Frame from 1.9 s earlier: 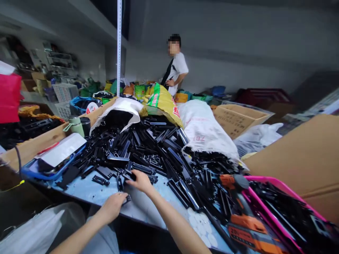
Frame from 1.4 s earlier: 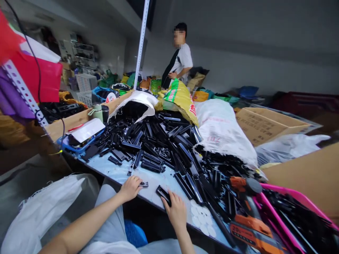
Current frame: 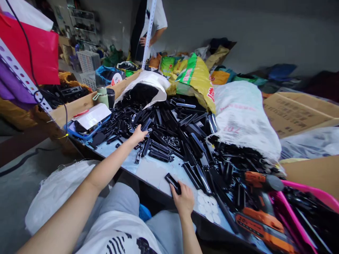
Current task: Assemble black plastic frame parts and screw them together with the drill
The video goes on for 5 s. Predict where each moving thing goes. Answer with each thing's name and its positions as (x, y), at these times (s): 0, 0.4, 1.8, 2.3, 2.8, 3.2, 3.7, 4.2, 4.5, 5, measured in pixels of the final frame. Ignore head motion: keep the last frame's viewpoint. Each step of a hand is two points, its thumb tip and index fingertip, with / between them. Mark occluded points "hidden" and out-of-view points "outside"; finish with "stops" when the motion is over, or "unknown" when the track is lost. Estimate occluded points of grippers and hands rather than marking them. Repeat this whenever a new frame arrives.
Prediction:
black plastic cover bar: (173, 183) (173, 183) (180, 182) (169, 169) (168, 162) (163, 161) (158, 172) (160, 171) (159, 173) (159, 174)
short black plastic hinge link: hidden hidden (146, 156) (161, 159) (164, 157) (158, 158) (149, 172) (151, 176) (150, 177) hidden
left hand: (148, 133)/(142, 127) (150, 145)/(145, 136) (148, 156)/(150, 152) (161, 162)/(162, 155) (162, 158)/(165, 152) (156, 159)/(156, 154) (150, 166)/(146, 158) (150, 170)/(147, 162) (149, 173)/(148, 164) (161, 181)/(164, 176)
right hand: (171, 184)/(178, 180) (172, 184)/(178, 181) (179, 187)/(179, 178) (168, 162)/(165, 153) (164, 164)/(165, 153) (161, 164)/(163, 153) (216, 151)/(217, 150) (229, 152)/(226, 155) (234, 146)/(229, 151) (194, 170)/(194, 166)

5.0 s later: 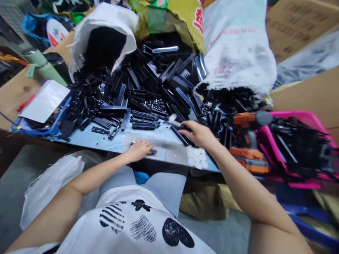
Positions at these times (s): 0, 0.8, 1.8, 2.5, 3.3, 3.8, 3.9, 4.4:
black plastic cover bar: (145, 147) (141, 145) (151, 144) (150, 143) (146, 145) stops
short black plastic hinge link: hidden hidden (145, 149) (142, 148) (139, 151) (141, 153) stops
long black plastic strip: (177, 125) (160, 152) (157, 154) stops
left hand: (150, 152)/(151, 147) (156, 155)/(155, 146) (158, 115)/(155, 116) (138, 137)/(136, 138) (137, 139)/(135, 140) (138, 138)/(135, 139) (137, 137)/(133, 138) (137, 142)/(137, 137)
right hand: (180, 133)/(180, 128) (166, 156)/(169, 152) (208, 108)/(206, 106) (205, 110)/(204, 108) (162, 150)/(160, 151) (161, 156)/(159, 147) stops

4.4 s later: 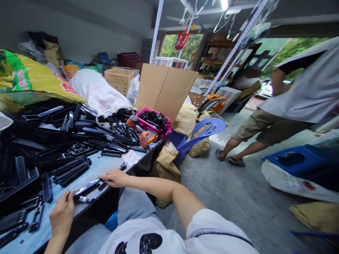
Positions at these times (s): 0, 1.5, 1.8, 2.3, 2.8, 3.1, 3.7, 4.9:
black plastic cover bar: (87, 187) (94, 185) (99, 184) (104, 215) (104, 199) (79, 181) stops
long black plastic strip: (103, 186) (108, 180) (110, 180) (122, 202) (113, 196) hidden hidden hidden
black plastic cover bar: hidden hidden hidden hidden hidden (98, 144) (100, 136) (96, 171)
left hand: (73, 193)/(72, 189) (97, 189)/(93, 180) (100, 187)/(95, 178) (87, 202)/(98, 208) (99, 207)/(100, 184) (81, 179)/(85, 170) outside (90, 180)/(89, 173)
right hand: (105, 181)/(100, 176) (104, 183)/(98, 175) (106, 184)/(102, 174) (117, 193)/(120, 185) unknown

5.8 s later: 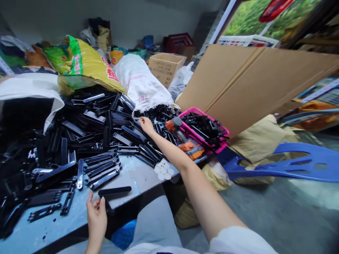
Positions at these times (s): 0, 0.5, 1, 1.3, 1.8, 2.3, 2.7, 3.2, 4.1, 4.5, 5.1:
black plastic cover bar: (115, 191) (115, 193) (113, 194) (123, 189) (119, 185) (115, 191) (111, 193) (109, 196) (119, 187) stops
short black plastic hinge link: (107, 205) (108, 209) (107, 209) hidden hidden hidden hidden hidden (113, 200) stops
long black plastic strip: hidden hidden (139, 166) (138, 175) (136, 180) (137, 188) (137, 191) (132, 190) (142, 183) stops
left hand: (102, 196)/(92, 192) (106, 199)/(96, 195) (110, 204)/(96, 191) (121, 195)/(122, 187) (117, 190)/(120, 183) (123, 189)/(124, 184) (132, 196)/(126, 183) (130, 198)/(124, 189) (116, 146)/(114, 147) (101, 186)/(100, 188) (105, 191)/(106, 182)
right hand: (140, 122)/(140, 119) (149, 115)/(151, 113) (139, 170)/(140, 164) (129, 182)/(128, 175) (142, 184)/(146, 178) (140, 193)/(141, 186) (136, 194)/(139, 188) (134, 192)/(136, 187) (149, 124)/(149, 127) (146, 125)/(148, 125) (129, 179)/(133, 179)

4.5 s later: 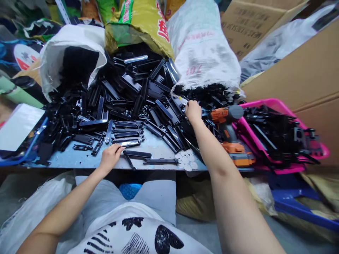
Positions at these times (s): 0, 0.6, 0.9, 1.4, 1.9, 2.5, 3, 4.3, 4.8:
black plastic cover bar: (137, 154) (138, 154) (137, 154) (136, 154) (136, 161) (124, 240) (127, 158) (121, 149) (121, 149)
long black plastic strip: (161, 162) (161, 162) (161, 162) (153, 158) (154, 164) (159, 230) hidden hidden hidden
black plastic cover bar: hidden hidden hidden hidden hidden hidden hidden (122, 114) (142, 150)
left hand: (123, 147)/(122, 148) (126, 152)/(128, 146) (123, 152)/(127, 145) (127, 161)/(128, 150) (140, 161)/(135, 157) (109, 242)/(123, 230) (138, 169)/(135, 154) (65, 107)/(63, 109) (126, 161)/(126, 162)
right hand: (186, 104)/(188, 104) (149, 152)/(153, 153) (148, 152)/(151, 154) (150, 165)/(146, 155) (151, 166)/(161, 162) outside/(147, 231) (124, 139)/(123, 132) (124, 117)/(130, 118) (143, 154)/(143, 149)

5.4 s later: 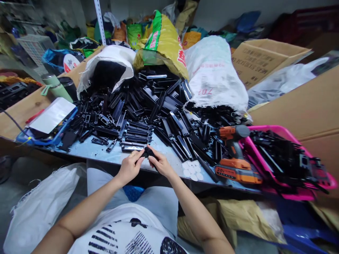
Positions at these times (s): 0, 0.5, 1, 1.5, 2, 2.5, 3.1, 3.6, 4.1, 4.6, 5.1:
black plastic cover bar: (151, 154) (144, 154) (142, 157) (145, 156) (145, 159) (139, 158) (137, 159) (137, 159) (142, 158) stops
short black plastic hinge link: (142, 155) (140, 153) (135, 166) (135, 166) (135, 165) (134, 165) hidden hidden (134, 166) stops
long black plastic strip: hidden hidden hidden (192, 105) (216, 120) (173, 154) (157, 168) (157, 166) (164, 167) stops
left hand: (142, 157)/(145, 150) (138, 155)/(143, 148) (135, 159)/(129, 152) (145, 158)/(148, 154) (142, 159)/(149, 157) (159, 163)/(159, 156) (155, 173)/(154, 159) (155, 170)/(153, 160) (156, 124)/(156, 123) (154, 126)/(152, 125) (127, 153)/(126, 155)
right hand: (148, 157)/(146, 145) (141, 160)/(143, 146) (186, 117)/(187, 113) (191, 104)/(195, 105) (217, 117)/(219, 116) (164, 152)/(162, 149) (161, 172)/(163, 168) (161, 167)/(163, 164) (182, 131)/(180, 129) (199, 130)/(198, 129) (196, 133)/(195, 131)

